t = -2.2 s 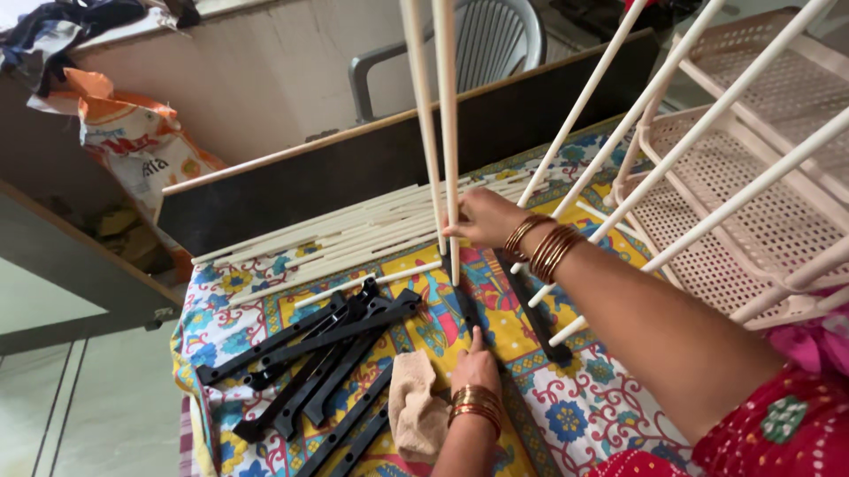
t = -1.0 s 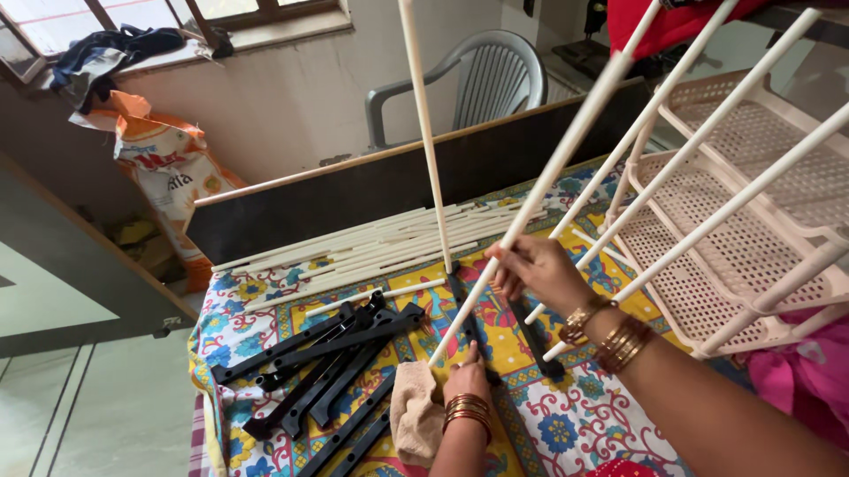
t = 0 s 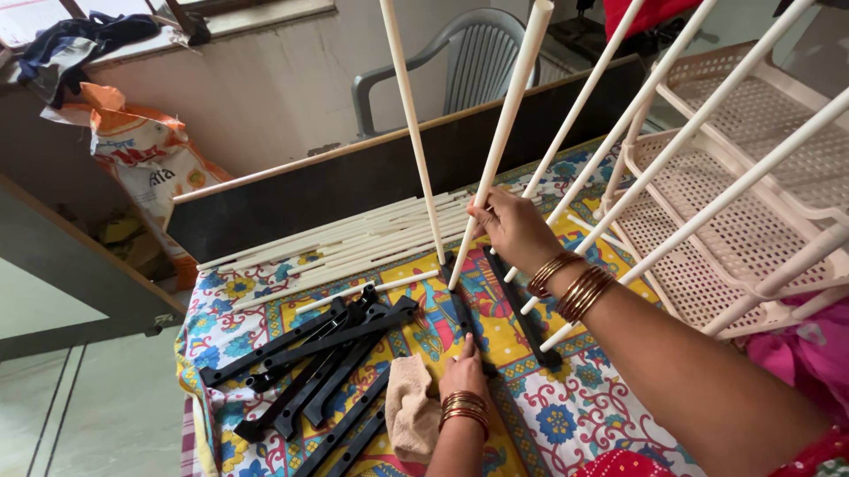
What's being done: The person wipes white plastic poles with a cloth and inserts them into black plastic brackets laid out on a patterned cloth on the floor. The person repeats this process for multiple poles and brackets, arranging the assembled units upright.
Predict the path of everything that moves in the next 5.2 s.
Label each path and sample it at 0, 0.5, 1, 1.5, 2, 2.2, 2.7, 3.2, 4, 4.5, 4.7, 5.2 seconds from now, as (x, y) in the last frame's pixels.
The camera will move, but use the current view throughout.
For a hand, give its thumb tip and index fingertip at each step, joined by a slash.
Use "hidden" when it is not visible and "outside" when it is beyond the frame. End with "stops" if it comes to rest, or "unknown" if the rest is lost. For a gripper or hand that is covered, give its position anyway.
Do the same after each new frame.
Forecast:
black plastic bracket: (462, 313) (464, 313) (463, 313) (465, 315) (464, 314) (461, 314) (497, 320) (504, 328) (479, 312) (483, 318) stops
white plastic pole: (413, 126) (416, 127) (421, 136) (422, 136) (447, 137) (457, 137) (482, 138) (480, 149) (550, 134) (533, 156) stops
white plastic pole: (494, 159) (504, 186) (427, 162) (433, 161) (403, 164) (390, 166) (506, 149) (516, 164) (565, 143) (553, 164) stops
left hand: (475, 376)/(475, 350) (476, 380)/(476, 348) (478, 378)/(477, 348) (488, 377)/(471, 344) (487, 373)/(473, 341) (487, 374)/(472, 342) (514, 369)/(477, 330) (527, 379)/(498, 332) (519, 377)/(486, 332) (508, 379)/(478, 334) (469, 393)/(453, 359) (403, 401)/(398, 400)
right hand: (470, 207)/(473, 209) (477, 236)/(478, 231) (424, 208)/(438, 207) (428, 197)/(439, 198) (405, 200)/(422, 201) (396, 201)/(412, 206) (491, 137)/(495, 171) (499, 142)/(506, 183) (569, 143)/(553, 177) (533, 209)/(540, 212) (506, 284)/(511, 274) (420, 438)/(412, 389)

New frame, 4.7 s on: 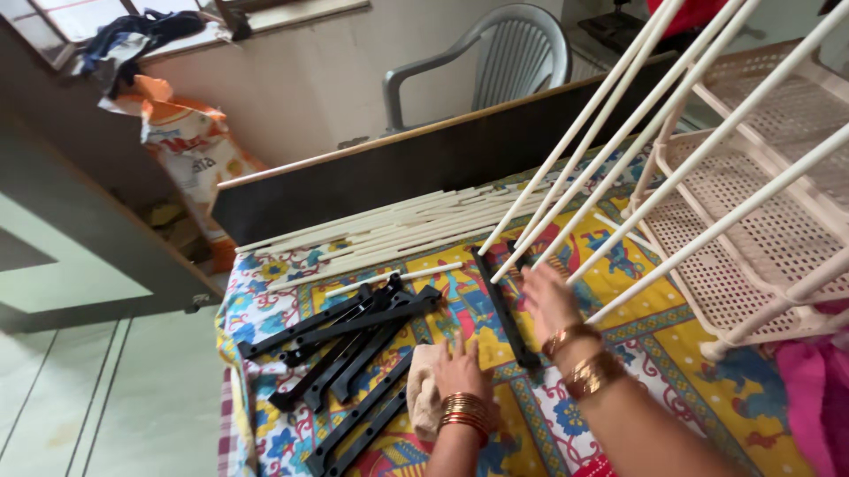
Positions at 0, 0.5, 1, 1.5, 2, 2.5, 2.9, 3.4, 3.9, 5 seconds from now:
beige wiping cloth: (424, 392) (436, 392) (452, 356) (464, 346) (466, 346) (459, 345) (462, 313) (465, 316) (498, 293) (501, 299)
white plastic pole: hidden hidden (380, 257) (380, 257) (382, 267) (331, 228) (440, 313) (449, 374) (437, 393) (435, 402)
left hand: (489, 375)/(474, 343) (426, 378)/(421, 378) (447, 293)/(448, 291) (407, 271)/(408, 255) (392, 265)/(385, 261) (350, 215)/(344, 221) (437, 321)/(435, 307) (440, 380)/(440, 377) (423, 414)/(423, 410) (416, 407)/(427, 427)
right hand: (529, 272)/(535, 263) (441, 413)/(434, 368) (460, 338)/(460, 318) (476, 328)/(469, 315) (479, 324)/(467, 315) (478, 321)/(459, 320) (477, 296)/(458, 288) (485, 285)/(480, 290) (530, 256)/(515, 254) (545, 260)/(509, 263)

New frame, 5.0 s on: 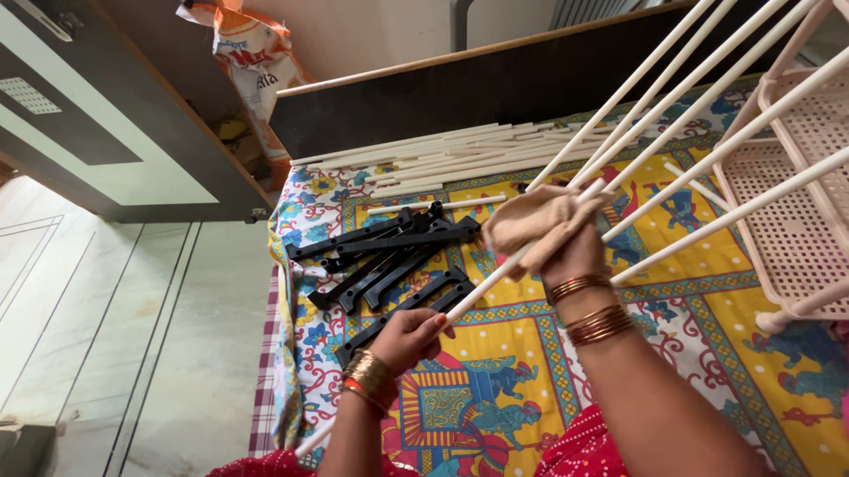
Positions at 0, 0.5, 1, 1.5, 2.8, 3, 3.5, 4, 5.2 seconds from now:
beige wiping cloth: (541, 224) (502, 230) (518, 184) (478, 222) (469, 285) (499, 280) (526, 272) (512, 251) (476, 297)
white plastic pole: (459, 310) (511, 225) (506, 171) (445, 201) (304, 293) (316, 300) (376, 314) (350, 314) (788, 127)
left hand: (442, 316)/(449, 337) (462, 261)/(458, 258) (508, 197)/(487, 159) (461, 215)/(469, 215) (339, 288)/(339, 288) (348, 292)/(351, 295) (398, 297)/(405, 297) (364, 298)/(369, 302) (607, 215)/(598, 218)
right hand: (597, 190)/(557, 191) (524, 205)/(515, 196) (492, 213)/(487, 194) (462, 258)/(455, 228) (465, 312)/(466, 303) (471, 279)/(465, 277) (548, 231)/(527, 241) (504, 246)/(495, 249) (615, 188)/(617, 174)

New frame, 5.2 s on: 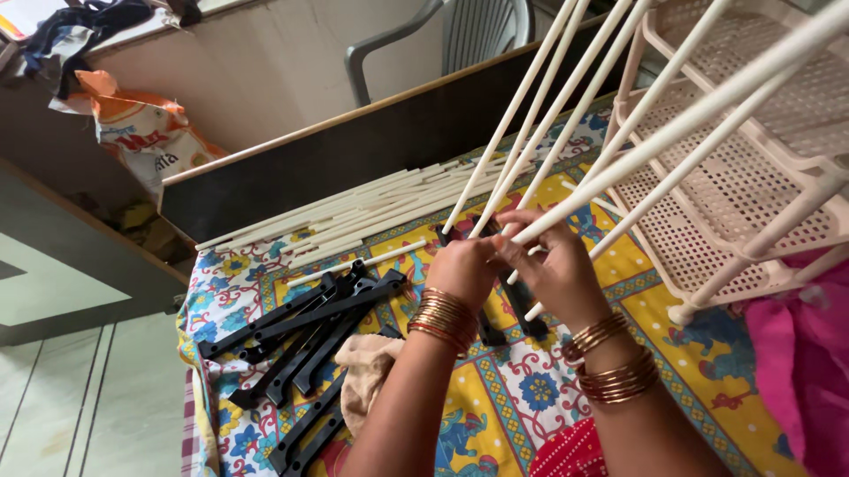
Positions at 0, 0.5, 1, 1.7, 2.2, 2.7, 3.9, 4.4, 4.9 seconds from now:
black plastic bracket: (478, 313) (478, 313) (471, 279) (463, 281) (462, 285) (463, 284) (460, 285) (457, 286) (464, 286)
white plastic pole: (509, 110) (509, 110) (509, 110) (287, 157) (404, 135) (391, 127) (398, 125) (400, 123) (419, 121)
white plastic pole: (528, 123) (528, 123) (528, 123) (279, 182) (417, 141) (411, 139) (420, 137) (421, 137) (405, 135)
white plastic pole: (624, 166) (653, 195) (652, 198) (517, 169) (555, 163) (479, 151) (521, 159) (519, 164) (470, 220)
left hand: (507, 258)/(500, 261) (487, 337)/(472, 304) (486, 348)/(476, 320) (480, 346)/(475, 322) (491, 342)/(494, 336) (492, 338)/(496, 333) (493, 337)/(496, 331) (490, 341)/(492, 329) (492, 341)/(495, 335)
right hand: (501, 238)/(501, 223) (569, 215)/(563, 221) (562, 224)/(553, 235) (464, 253)/(475, 256) (485, 245)/(490, 244) (458, 245)/(467, 244) (463, 252)/(470, 251) (503, 169)/(509, 195) (498, 265)/(466, 249)

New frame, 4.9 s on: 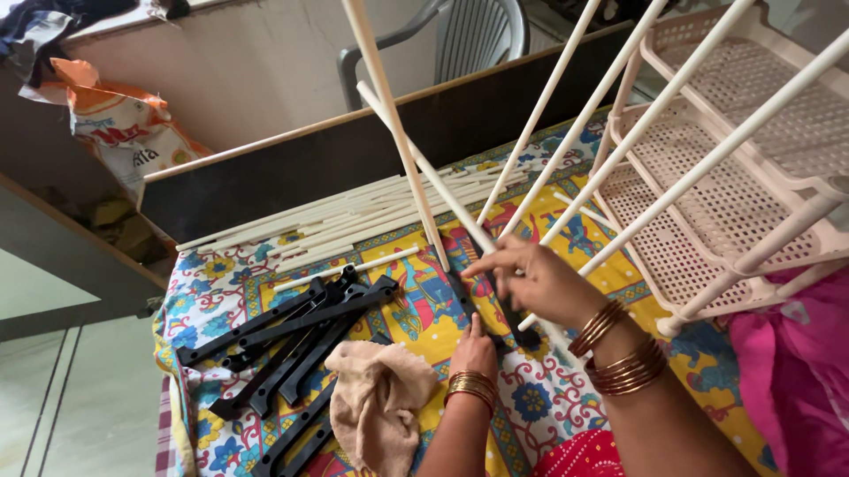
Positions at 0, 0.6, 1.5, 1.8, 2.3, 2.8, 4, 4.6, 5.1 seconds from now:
black plastic bracket: (459, 294) (460, 291) (449, 287) (445, 285) (445, 285) (445, 285) (456, 285) (453, 292) (459, 292)
white plastic pole: (417, 126) (439, 125) (328, 251) (283, 302) (283, 302) (283, 302) (310, 275) (407, 133) (461, 131)
white plastic pole: (402, 139) (451, 138) (288, 326) (288, 326) (288, 326) (288, 326) (305, 301) (424, 145) (490, 144)
white plastic pole: (471, 228) (493, 225) (484, 226) (359, 384) (413, 211) (613, 153) (627, 220) (640, 191) (643, 190)
left hand: (484, 350)/(487, 344) (491, 352)/(486, 324) (401, 383)/(400, 357) (279, 453)/(278, 429) (283, 384)/(219, 344) (432, 335)/(428, 327) (465, 321)/(476, 327) (480, 323)/(471, 335) (487, 326)/(470, 332)
right hand: (499, 274)/(466, 258) (492, 248)/(477, 236) (464, 310)/(434, 274) (426, 363)/(414, 329) (468, 315)/(473, 312) (501, 272)/(498, 273) (501, 264)/(495, 262) (508, 267)/(506, 263) (502, 272)/(500, 270)

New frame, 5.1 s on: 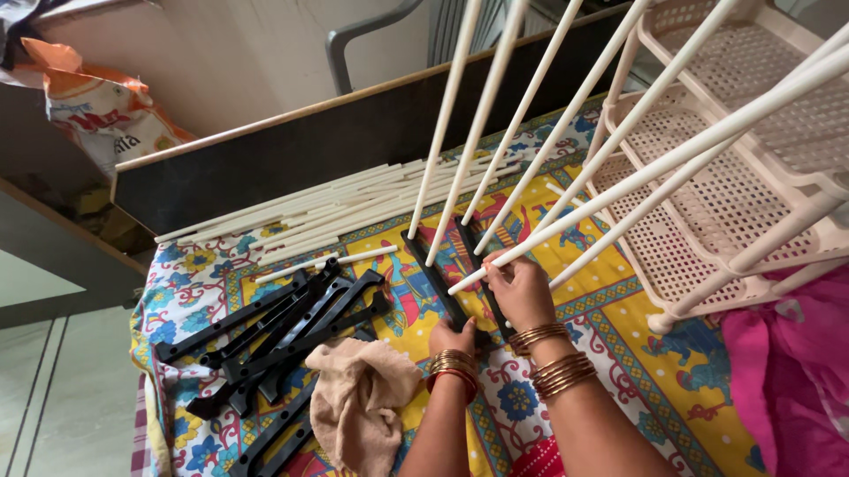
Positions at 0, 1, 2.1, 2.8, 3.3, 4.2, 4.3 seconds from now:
beige wiping cloth: (359, 401) (359, 401) (359, 401) (359, 401) (359, 401) (377, 392) (375, 385)
black plastic bracket: (442, 286) (441, 287) (443, 282) (452, 277) (463, 275) stops
white plastic pole: (444, 115) (443, 121) (469, 124) (483, 115) (507, 114) (529, 78) (529, 78)
white plastic pole: (476, 130) (488, 133) (507, 142) (521, 133) (522, 130) (548, 89) (548, 89)
white plastic pole: (637, 180) (527, 149) (540, 156) (557, 148) (587, 149) (575, 124) (575, 124)
left hand: (474, 319)/(458, 325) (477, 321)/(456, 327) (481, 320)/(463, 319) (485, 317)/(466, 318) (491, 319)/(466, 324) (352, 294)/(349, 291) (346, 285)/(343, 281)
right hand: (488, 265)/(486, 263) (466, 249)/(470, 250) (483, 237)/(481, 238) (488, 238)/(489, 240) (505, 234)/(503, 239) (401, 387)/(403, 348) (395, 399)/(397, 347)

